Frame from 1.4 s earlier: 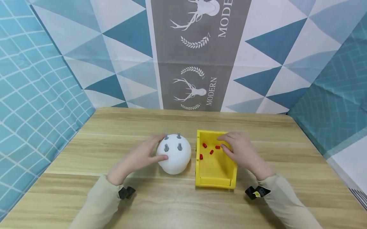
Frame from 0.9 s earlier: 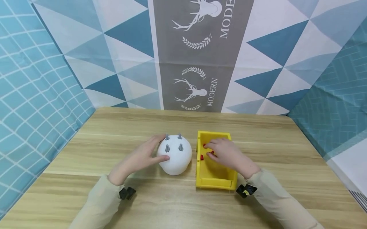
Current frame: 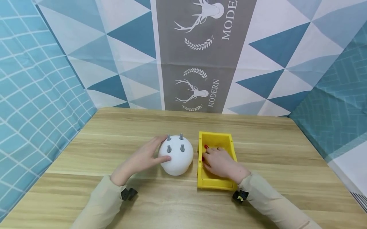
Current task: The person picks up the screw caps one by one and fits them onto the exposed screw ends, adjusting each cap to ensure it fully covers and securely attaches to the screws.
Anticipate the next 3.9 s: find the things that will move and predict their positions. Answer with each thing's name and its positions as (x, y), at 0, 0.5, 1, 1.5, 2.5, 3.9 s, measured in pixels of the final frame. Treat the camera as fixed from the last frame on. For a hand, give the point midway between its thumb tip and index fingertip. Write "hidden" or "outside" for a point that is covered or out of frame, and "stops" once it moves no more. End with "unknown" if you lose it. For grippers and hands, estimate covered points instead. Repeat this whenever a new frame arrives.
small red screw cap: (203, 159) (203, 161) (205, 164) (207, 162) (209, 159) (212, 152)
right hand: (199, 161) (201, 162) (202, 163) (205, 162) (207, 161) (208, 156)

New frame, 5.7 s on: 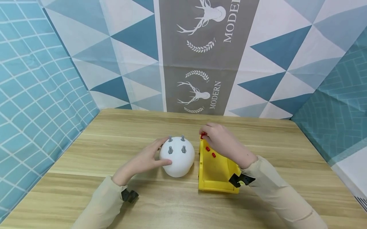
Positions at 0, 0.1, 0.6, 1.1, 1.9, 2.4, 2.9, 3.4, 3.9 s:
small red screw cap: (202, 135) (202, 135) (192, 133) (187, 134) (178, 134) (173, 133) (172, 133) stops
right hand: (198, 137) (197, 137) (188, 135) (182, 135) (174, 135) (169, 134) (167, 133) stops

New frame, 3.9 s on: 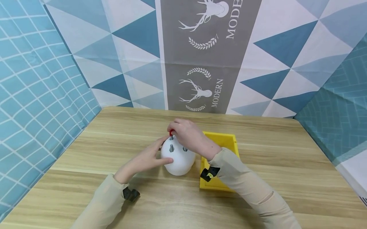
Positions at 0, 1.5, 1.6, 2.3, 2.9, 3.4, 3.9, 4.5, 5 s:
right hand: (167, 133) (167, 136) (167, 136) (166, 136) (169, 137) (173, 136) (181, 134) (192, 135) (200, 137)

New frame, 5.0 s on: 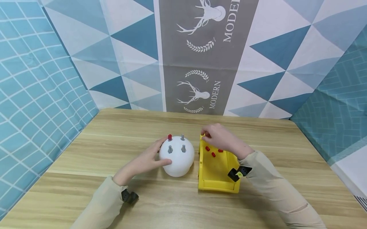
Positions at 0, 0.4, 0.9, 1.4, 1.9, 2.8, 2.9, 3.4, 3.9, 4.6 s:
right hand: (198, 138) (201, 138) (203, 141) (206, 150) (206, 153) (208, 154) (208, 154) (210, 156) (210, 154) (211, 148)

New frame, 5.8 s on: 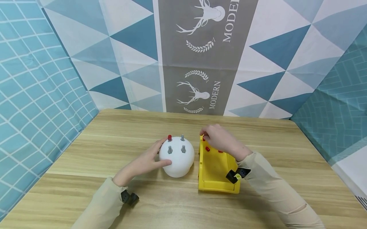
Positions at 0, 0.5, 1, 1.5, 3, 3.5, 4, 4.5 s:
small red screw cap: (204, 139) (200, 138) (195, 136) (191, 134) (183, 134) stops
right hand: (199, 138) (196, 137) (191, 135) (187, 133) (179, 133) stops

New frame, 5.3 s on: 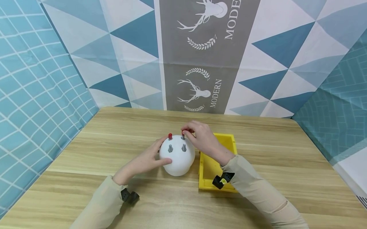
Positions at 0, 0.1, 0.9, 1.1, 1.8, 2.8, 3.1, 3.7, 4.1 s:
right hand: (178, 133) (178, 133) (178, 136) (178, 136) (180, 132) (198, 130) (201, 135) (203, 143) (203, 148)

